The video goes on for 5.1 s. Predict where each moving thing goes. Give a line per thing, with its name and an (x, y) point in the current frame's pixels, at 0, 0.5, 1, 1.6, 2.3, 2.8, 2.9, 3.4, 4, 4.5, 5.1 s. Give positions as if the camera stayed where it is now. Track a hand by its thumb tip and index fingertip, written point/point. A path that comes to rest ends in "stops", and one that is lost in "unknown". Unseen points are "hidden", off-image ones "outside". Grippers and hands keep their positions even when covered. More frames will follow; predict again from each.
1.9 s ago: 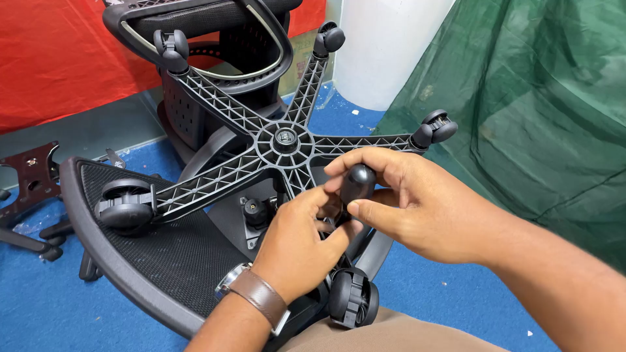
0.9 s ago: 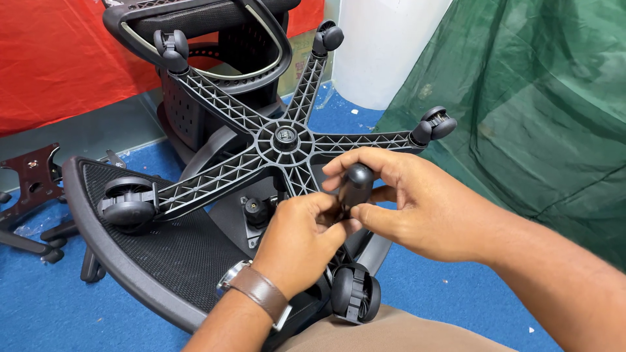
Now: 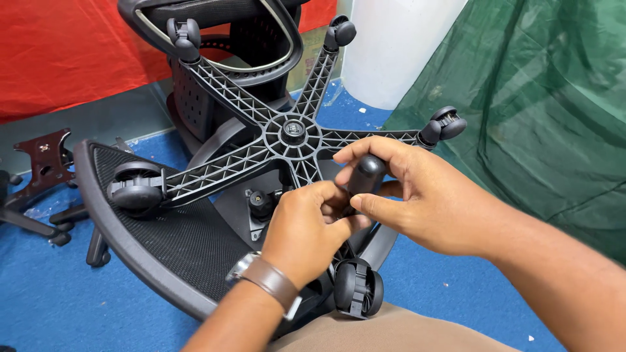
black-handled screwdriver: (360, 188) (358, 190) (355, 186) (346, 190) (357, 190) (348, 189) (348, 189) (353, 189) (358, 186) (357, 188) (362, 187)
left hand: (365, 220)/(354, 206) (366, 219)/(351, 210) (371, 211)/(352, 202) (365, 220)/(347, 200) (364, 225)/(357, 222) (362, 220)/(360, 212) (364, 218)/(349, 209) (371, 212)/(357, 199) (367, 220)/(357, 212) (363, 217)/(358, 194) (369, 223)/(350, 206)
right hand: (354, 202)/(335, 166) (352, 209)/(330, 167) (349, 202)/(324, 172) (347, 206)/(323, 176) (357, 206)/(318, 173) (348, 204)/(324, 181) (349, 206)/(327, 176) (351, 205)/(335, 183) (353, 203)/(341, 174) (350, 203)/(327, 184) (346, 201)/(338, 178)

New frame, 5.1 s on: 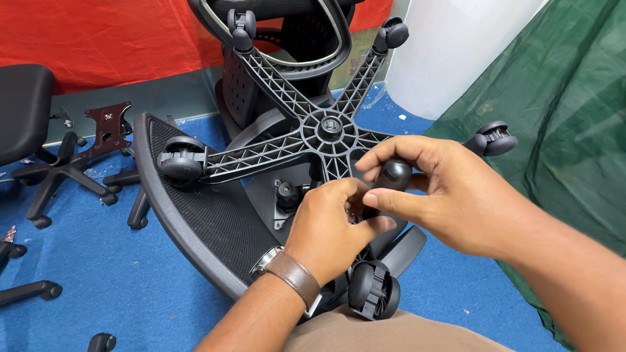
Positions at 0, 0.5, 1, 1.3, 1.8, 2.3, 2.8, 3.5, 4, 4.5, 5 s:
black-handled screwdriver: (385, 187) (371, 181) (369, 183) (382, 183) (385, 182) (388, 192) (391, 174) (394, 160) (388, 177) (399, 189) (409, 189)
left hand: (387, 223)/(370, 205) (388, 217)/(367, 204) (383, 211)/(368, 208) (387, 221)/(370, 206) (384, 220)/(369, 206) (272, 187)/(247, 146) (245, 186)/(231, 163) (312, 231)/(283, 219) (342, 229)/(334, 241) (363, 225)/(364, 233) (365, 227)/(362, 230)
right hand: (368, 198)/(362, 175) (371, 192)/(366, 168) (370, 194)/(346, 164) (377, 193)/(367, 168) (374, 195)/(370, 180) (377, 193)/(379, 175) (381, 158)/(388, 139) (394, 134)/(410, 116) (386, 152)/(398, 132) (387, 176)/(397, 162) (397, 171)/(404, 156)

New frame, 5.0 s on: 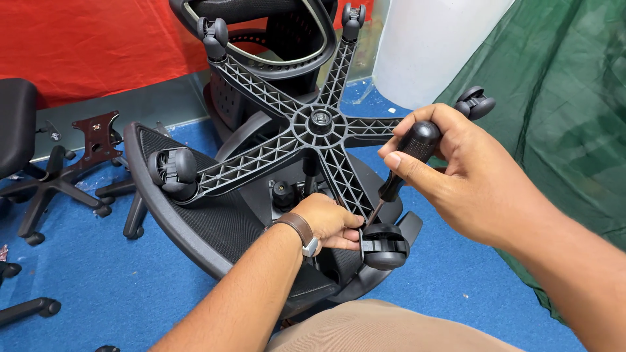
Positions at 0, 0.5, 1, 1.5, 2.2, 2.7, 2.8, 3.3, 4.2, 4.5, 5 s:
black-handled screwdriver: (398, 173) (393, 179) (391, 178) (386, 178) (389, 179) (391, 180) (392, 181) (389, 179) (388, 179) (391, 186) (385, 184)
left hand: (360, 218)/(358, 221) (367, 221)/(363, 221) (379, 217)/(378, 203) (387, 222)/(376, 215) (389, 278)/(379, 244) (411, 279)/(389, 243) (400, 266)/(385, 238) (383, 219)/(378, 208) (399, 205)/(385, 196) (405, 213)/(390, 207) (403, 211)/(396, 199)
right hand: (385, 157)/(391, 141) (376, 169)/(384, 151) (379, 182)/(379, 159) (375, 179)/(374, 151) (394, 171)/(385, 145) (385, 180)/(391, 159) (381, 182)/(391, 163) (381, 183)/(379, 154) (388, 183)/(371, 156) (386, 189)/(363, 173) (382, 192)/(375, 158)

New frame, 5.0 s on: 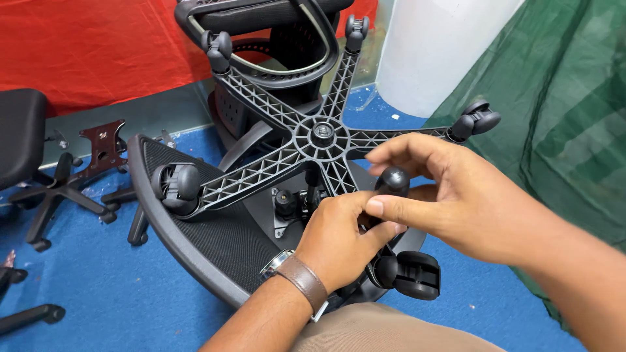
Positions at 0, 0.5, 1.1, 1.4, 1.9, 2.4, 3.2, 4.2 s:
black-handled screwdriver: (383, 198) (382, 200) (394, 198) (395, 200) (396, 199) (386, 202) (391, 188) (392, 195)
left hand: (402, 226)/(394, 213) (401, 226)/(388, 225) (400, 232)/(388, 227) (406, 232)/(394, 213) (403, 229)/(393, 226) (401, 237)/(386, 224) (404, 232)/(388, 221) (404, 234)/(391, 221)
right hand: (380, 207)/(374, 172) (377, 213)/(378, 183) (384, 209)/(392, 188) (394, 216)/(369, 191) (399, 213)/(383, 188) (396, 215)/(375, 189) (392, 198)/(385, 170) (383, 212)/(384, 185)

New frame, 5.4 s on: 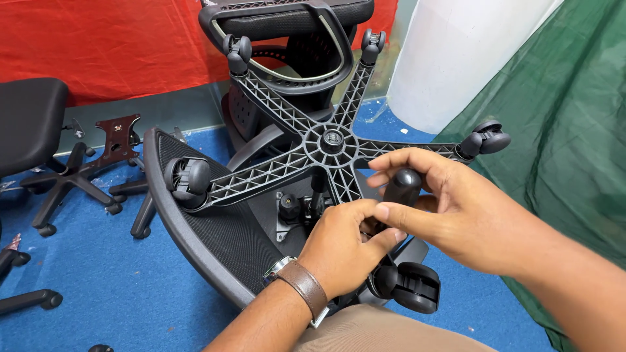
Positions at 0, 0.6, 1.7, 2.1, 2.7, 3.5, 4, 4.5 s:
black-handled screwdriver: (395, 198) (402, 208) (398, 209) (394, 214) (403, 209) (377, 169) (374, 170) (367, 163)
left hand: (400, 236)/(390, 227) (404, 243)/(398, 233) (407, 247)/(392, 239) (411, 247)/(399, 241) (415, 253)/(402, 245) (364, 207)/(363, 199) (376, 196)/(369, 186) (377, 186)/(372, 173)
right hand: (380, 211)/(372, 175) (381, 219)/(375, 194) (398, 223)/(394, 200) (393, 229)/(387, 194) (393, 221)/(394, 206) (363, 182)/(361, 168) (365, 187)/(355, 166) (354, 170)/(355, 150)

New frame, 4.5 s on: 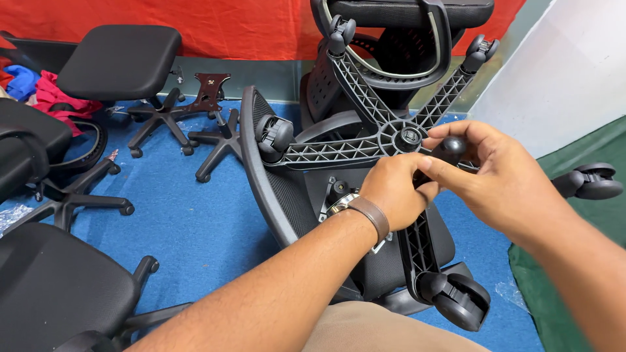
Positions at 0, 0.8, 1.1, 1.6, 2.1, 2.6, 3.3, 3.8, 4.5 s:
black-handled screwdriver: (438, 159) (444, 159) (446, 159) (444, 159) (435, 157) (430, 154) (430, 157) (422, 165) (438, 158)
left hand: (440, 186)/(437, 172) (446, 187)/(439, 175) (444, 189)/(439, 175) (443, 188)/(436, 171) (440, 189)/(427, 174) (433, 185)/(425, 180) (435, 186)/(421, 179) (438, 195)/(420, 182) (441, 192)/(426, 182)
right hand: (425, 162)/(430, 144) (430, 156)/(434, 155) (427, 155)/(436, 152) (430, 159)/(443, 151) (429, 159)/(441, 147) (426, 158)/(420, 140) (417, 162)/(418, 150) (422, 171)/(403, 139) (431, 163)/(429, 148)

